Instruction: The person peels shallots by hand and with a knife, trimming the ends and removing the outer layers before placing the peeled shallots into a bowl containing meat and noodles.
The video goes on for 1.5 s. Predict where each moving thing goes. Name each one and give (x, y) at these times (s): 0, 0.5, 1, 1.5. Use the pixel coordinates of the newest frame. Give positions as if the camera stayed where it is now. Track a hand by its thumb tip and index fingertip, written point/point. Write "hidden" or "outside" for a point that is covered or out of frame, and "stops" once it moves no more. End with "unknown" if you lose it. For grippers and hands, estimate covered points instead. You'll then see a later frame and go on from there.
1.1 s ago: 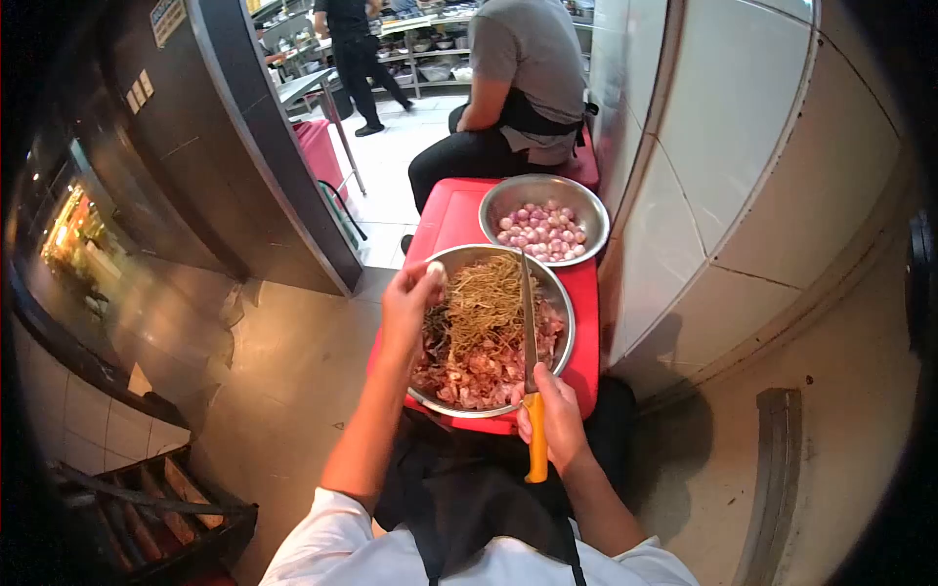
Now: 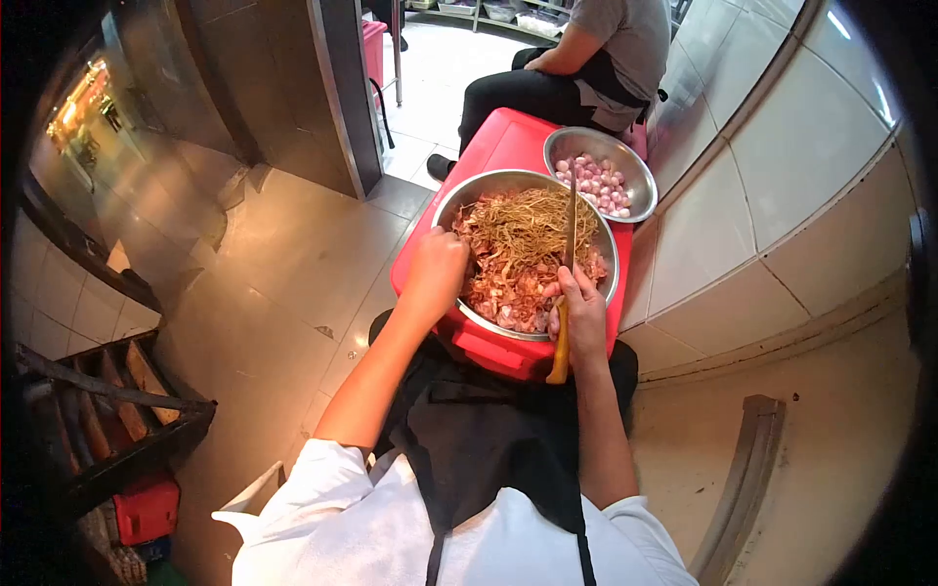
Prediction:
knife with yellow handle: (567, 275) (558, 275) (512, 265) (504, 267)
left hand: (460, 262)/(459, 258) (472, 250)/(466, 229) (478, 244)/(475, 230) (485, 251)/(481, 240)
right hand: (564, 271)/(555, 267) (554, 278)/(547, 260) (518, 264)/(501, 275) (512, 265)/(496, 256)

